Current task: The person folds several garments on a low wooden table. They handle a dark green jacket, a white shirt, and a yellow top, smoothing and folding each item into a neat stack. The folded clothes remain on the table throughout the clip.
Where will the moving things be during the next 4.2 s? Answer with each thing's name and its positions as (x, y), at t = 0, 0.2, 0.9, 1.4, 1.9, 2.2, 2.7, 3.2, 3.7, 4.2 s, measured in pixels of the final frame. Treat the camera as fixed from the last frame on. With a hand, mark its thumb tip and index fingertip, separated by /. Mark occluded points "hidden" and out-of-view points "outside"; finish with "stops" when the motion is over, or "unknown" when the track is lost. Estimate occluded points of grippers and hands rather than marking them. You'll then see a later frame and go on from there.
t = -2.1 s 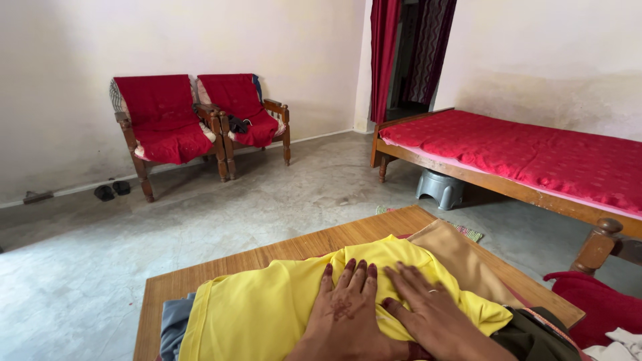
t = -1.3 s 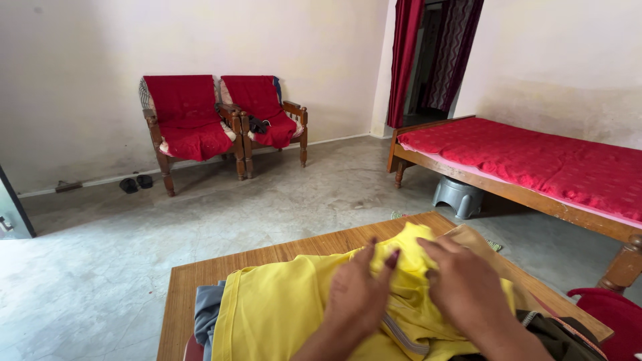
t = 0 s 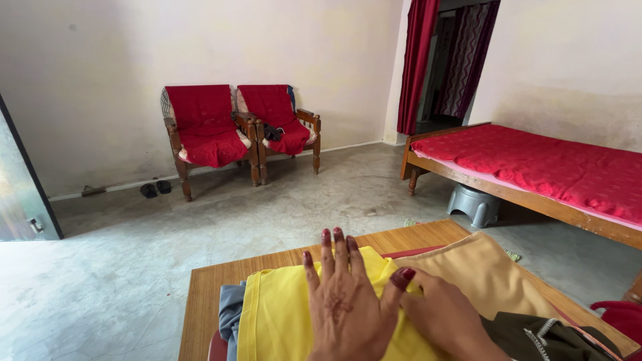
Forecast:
yellow top: (306, 311) (320, 306) (382, 304) (390, 300) (442, 255) (481, 272) (489, 290) stops
left hand: (408, 269)/(344, 239) (407, 269)/(355, 255) (363, 255)/(336, 238) (380, 290)/(352, 249) (406, 272)/(407, 223) (481, 297)/(453, 269) (465, 281)/(444, 256) (462, 286)/(443, 257) (462, 287)/(431, 253) (457, 289)/(424, 255)
right hand: (399, 294)/(408, 271) (391, 286)/(391, 254) (381, 269)/(379, 242) (379, 280)/(419, 247) (452, 221)/(461, 216) (504, 271)/(538, 263) (459, 270)/(462, 238) (461, 274)/(464, 247) (471, 271)/(484, 244) (463, 277)/(475, 248)

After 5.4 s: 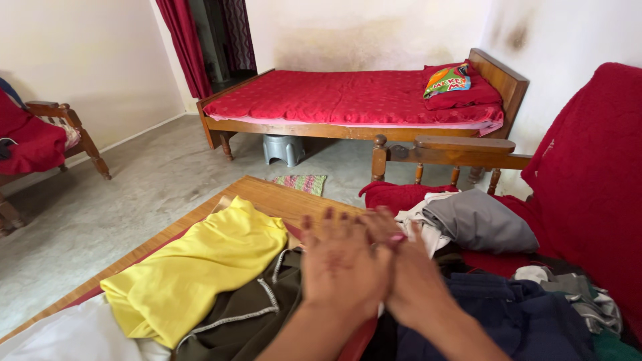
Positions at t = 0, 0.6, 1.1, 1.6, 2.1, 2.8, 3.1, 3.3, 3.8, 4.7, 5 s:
green, grey and white striped shirt: (577, 299) (577, 299) (577, 299) (541, 280) (448, 179) (222, 218) (194, 280) (200, 280) (131, 281) (66, 297) (64, 302)
left hand: (391, 243)/(353, 215) (599, 323)/(537, 279) outside/(566, 318) (553, 310)/(517, 290) (413, 181)/(468, 176) (159, 229)/(136, 175) (150, 306)/(149, 240) (166, 312)/(163, 242) (105, 281)/(83, 262) (102, 317)/(89, 281) (105, 334)/(89, 281)
right hand: (364, 263)/(363, 214) (550, 341)/(548, 298) (584, 323)/(575, 309) (576, 289)/(600, 270) unknown

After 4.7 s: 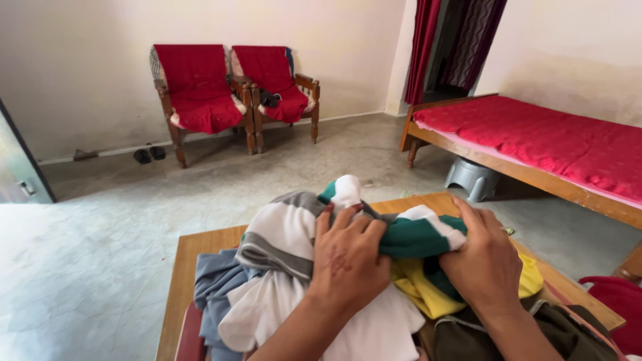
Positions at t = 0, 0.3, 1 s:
green, grey and white striped shirt: (361, 229) (364, 233) (374, 232)
left hand: (379, 256)/(382, 226) (380, 269)/(384, 226) (356, 258)/(364, 214)
right hand: (446, 235)/(455, 197) (461, 223)/(472, 190) (425, 252)/(429, 211)

